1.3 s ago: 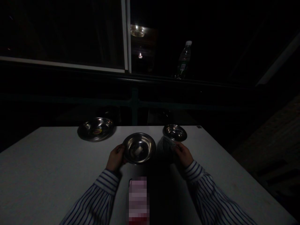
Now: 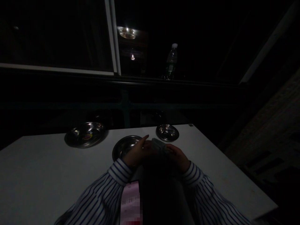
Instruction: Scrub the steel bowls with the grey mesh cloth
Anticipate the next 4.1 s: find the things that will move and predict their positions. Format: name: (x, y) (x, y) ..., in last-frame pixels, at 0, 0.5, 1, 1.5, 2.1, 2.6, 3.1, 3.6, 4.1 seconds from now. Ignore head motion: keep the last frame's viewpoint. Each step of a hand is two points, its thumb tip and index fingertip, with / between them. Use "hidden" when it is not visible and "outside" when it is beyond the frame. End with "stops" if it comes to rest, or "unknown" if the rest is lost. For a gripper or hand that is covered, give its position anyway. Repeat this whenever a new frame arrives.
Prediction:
plain steel bowl: (127, 148) (127, 148) (127, 148) (127, 148) (132, 149) (141, 142) (143, 140) stops
grey mesh cloth: (157, 152) (159, 161) (164, 167) (167, 176) stops
left hand: (154, 152)/(150, 135) (157, 144)/(156, 144) (158, 151)/(157, 150) (118, 144)/(118, 146) (116, 151)/(118, 147) (128, 148)/(126, 147) unknown
right hand: (164, 154)/(159, 148) (174, 160)/(170, 146) (175, 155)/(172, 149) (171, 157)/(168, 154) (148, 149)/(146, 150) (154, 136)/(153, 137) (158, 140)/(156, 138) (182, 127)/(179, 126) (186, 116)/(186, 117)

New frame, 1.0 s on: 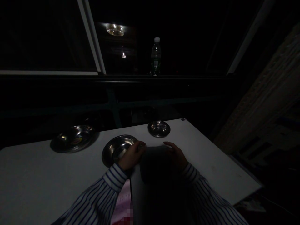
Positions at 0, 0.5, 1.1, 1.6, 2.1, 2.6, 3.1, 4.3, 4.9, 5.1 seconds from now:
plain steel bowl: (119, 150) (119, 150) (122, 149) (132, 141) (135, 139) stops
small steel bowl: (159, 129) (159, 129) (159, 129) (159, 129) (159, 129) (159, 129) (159, 129) (160, 126) (141, 127) (135, 129)
grey mesh cloth: (156, 163) (159, 171) stops
left hand: (146, 148)/(146, 147) (106, 145)/(107, 147) (106, 152)/(107, 149) (118, 148)/(116, 147) unknown
right hand: (164, 150)/(162, 144) (161, 153)/(159, 150) (139, 147)/(137, 148) (145, 134)/(144, 135) (149, 137)/(147, 136) (171, 122)/(169, 121) (176, 111)/(176, 112) (171, 122)/(170, 123) (153, 121)/(152, 122) (146, 121)/(146, 124)

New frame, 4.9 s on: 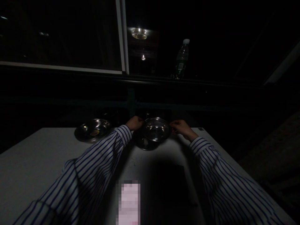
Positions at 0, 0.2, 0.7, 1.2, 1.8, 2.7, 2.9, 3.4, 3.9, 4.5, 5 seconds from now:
plain steel bowl: (147, 141) (147, 141) (147, 141) (147, 141) (147, 141) (147, 140) (148, 140) (166, 138) (174, 137) stops
small steel bowl: (156, 129) (150, 131) (146, 137) (147, 137) (146, 138) (146, 138) (148, 137) (166, 135) (175, 134) stops
left hand: (146, 123)/(145, 123) (140, 125)/(139, 124) (138, 132)/(136, 131) unknown
right hand: (170, 125)/(169, 126) (162, 125)/(162, 128) (155, 133)/(157, 135) (156, 133)/(158, 134) (158, 133)/(160, 133) (156, 136)/(156, 138) (159, 135)/(158, 137) (176, 132)/(176, 132) (185, 131)/(185, 131) (185, 164)/(180, 156) (174, 167)/(173, 166)

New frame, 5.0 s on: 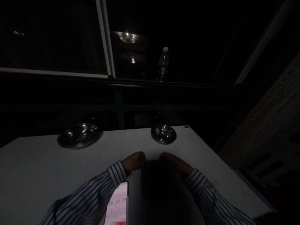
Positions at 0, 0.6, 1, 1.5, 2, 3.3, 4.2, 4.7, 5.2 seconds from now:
steel bowl with sticker: (80, 136) (80, 136) (80, 136) (80, 136) (80, 136) (75, 136) (79, 135) (88, 133) (115, 147)
grey mesh cloth: (157, 178) (148, 161) (151, 169) (152, 173) (150, 175) hidden hidden hidden (146, 175)
left hand: (145, 164)/(144, 162) (145, 171)/(146, 165) (143, 159)/(142, 160) (138, 167)/(137, 163) (105, 169)/(106, 172) (61, 154)/(64, 148) (58, 140)/(60, 138) (62, 143)/(64, 140) (97, 155)/(95, 147)
right hand: (160, 164)/(160, 163) (155, 148)/(155, 149) (154, 154)/(153, 154) (150, 176)/(145, 164) (146, 178)/(140, 170) (69, 147)/(73, 147) (92, 127)/(94, 128) (106, 126)/(106, 127) (132, 143)/(131, 145)

